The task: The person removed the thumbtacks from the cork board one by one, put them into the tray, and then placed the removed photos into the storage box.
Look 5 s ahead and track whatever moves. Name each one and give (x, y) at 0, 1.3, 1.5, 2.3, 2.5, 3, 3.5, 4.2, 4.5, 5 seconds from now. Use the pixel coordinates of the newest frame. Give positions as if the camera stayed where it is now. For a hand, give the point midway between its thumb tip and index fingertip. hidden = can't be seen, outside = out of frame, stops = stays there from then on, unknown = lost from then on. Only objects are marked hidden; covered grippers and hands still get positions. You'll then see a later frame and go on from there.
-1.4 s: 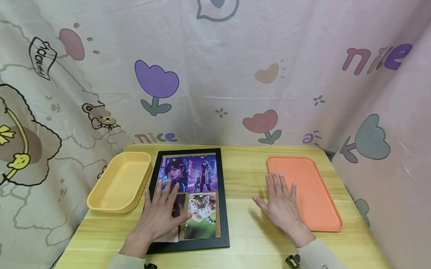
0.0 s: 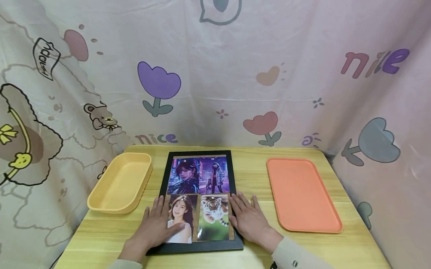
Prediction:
black-framed cork board: (198, 196) (223, 204) (224, 204) (226, 209) stops
purple close-up portrait photo: (184, 176) (207, 181) (208, 183) (210, 187) stops
right hand: (225, 209) (253, 220) (254, 222) (256, 225) (256, 221) (249, 213) (209, 207) (160, 213) (151, 216) (156, 215)

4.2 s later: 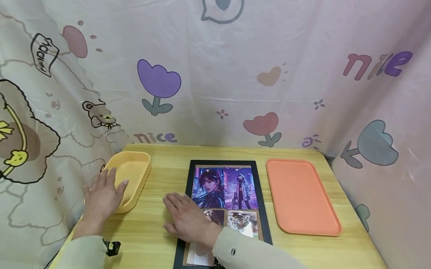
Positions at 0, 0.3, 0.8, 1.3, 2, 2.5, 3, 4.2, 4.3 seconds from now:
yellow plastic storage box: (123, 181) (123, 181) (121, 182) (136, 190) (143, 203) (142, 206) (138, 205) stops
left hand: (112, 174) (103, 174) (105, 181) (124, 192) (132, 206) (129, 207) (162, 190) (200, 195) (199, 195)
right hand: (158, 213) (149, 216) (154, 215) (159, 210) (154, 220) (154, 221) (184, 200) (213, 175) (212, 173)

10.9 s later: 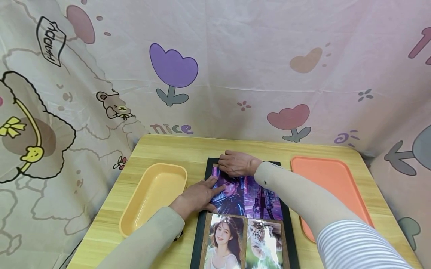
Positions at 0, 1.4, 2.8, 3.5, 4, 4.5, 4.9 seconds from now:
right hand: (218, 169) (217, 168) (223, 173) (236, 177) (253, 182) (274, 183) (295, 181)

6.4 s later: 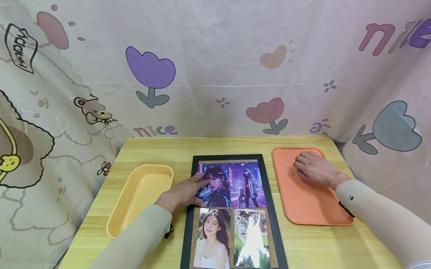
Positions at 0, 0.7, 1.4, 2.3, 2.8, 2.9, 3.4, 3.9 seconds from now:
left hand: (204, 194) (203, 193) (194, 179) (189, 155) (191, 152) (192, 151) (198, 151) (190, 150)
right hand: (295, 169) (282, 170) (248, 184) (221, 198) stops

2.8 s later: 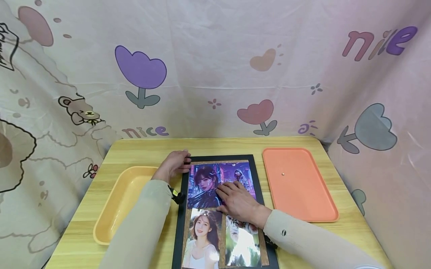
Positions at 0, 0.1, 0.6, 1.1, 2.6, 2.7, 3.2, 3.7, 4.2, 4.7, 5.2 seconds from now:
purple close-up portrait photo: (205, 185) (205, 185) (205, 185) (204, 185) (203, 182) (203, 181) (200, 175) (177, 179) (143, 189) (133, 199) (131, 202)
left hand: (182, 153) (183, 152) (189, 152) (182, 151) (187, 173) (186, 172) (182, 166) (161, 166) (129, 175) (118, 186) (117, 188)
right hand: (211, 201) (211, 201) (211, 201) (211, 201) (212, 201) (213, 200) (232, 194) (247, 193) stops

